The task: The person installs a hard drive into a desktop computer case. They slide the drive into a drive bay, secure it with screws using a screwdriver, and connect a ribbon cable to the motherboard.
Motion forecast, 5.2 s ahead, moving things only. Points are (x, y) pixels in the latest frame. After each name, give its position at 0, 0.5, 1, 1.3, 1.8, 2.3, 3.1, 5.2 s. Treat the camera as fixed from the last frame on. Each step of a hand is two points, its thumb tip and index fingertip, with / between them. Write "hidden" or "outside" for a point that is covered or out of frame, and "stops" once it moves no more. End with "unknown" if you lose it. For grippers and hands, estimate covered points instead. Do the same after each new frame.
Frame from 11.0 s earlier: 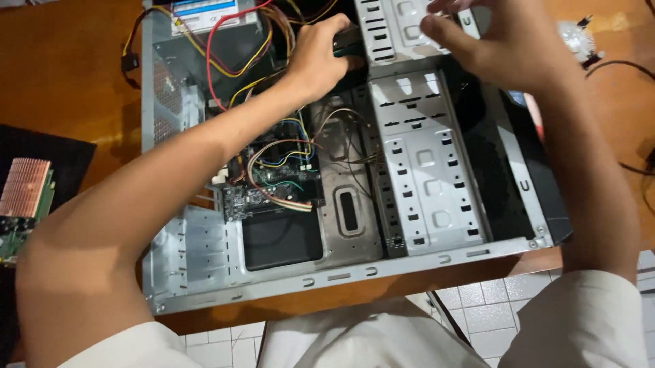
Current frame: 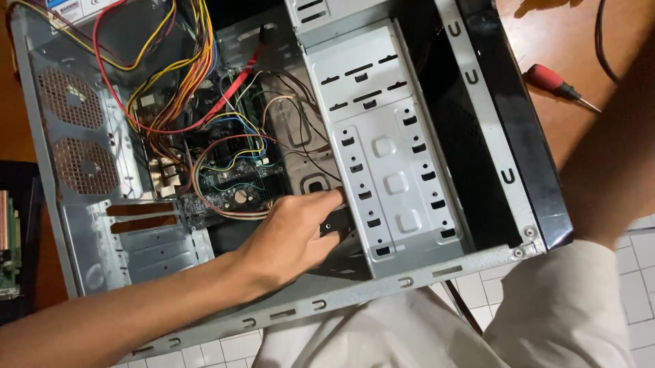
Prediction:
red-handled screwdriver: (558, 87) (563, 76) (602, 84) hidden hidden hidden hidden hidden
left hand: (336, 232)/(354, 205) (332, 230)/(333, 223) (333, 229)/(324, 225) (332, 229)/(330, 223) (337, 226)/(350, 207) (330, 228)/(340, 204) (342, 238)/(333, 224) (243, 40)/(196, 7)

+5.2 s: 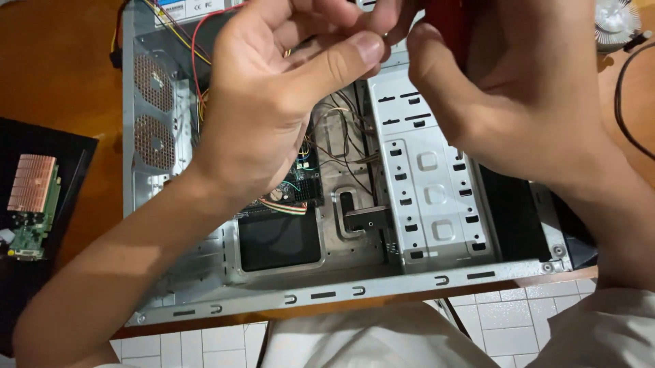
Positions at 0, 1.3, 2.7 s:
red-handled screwdriver: hidden (501, 122) (556, 120)
small screw: (386, 36) (403, 140) (397, 125)
left hand: (374, 46)/(347, 20) (403, 137)/(403, 127) (390, 121)/(393, 120)

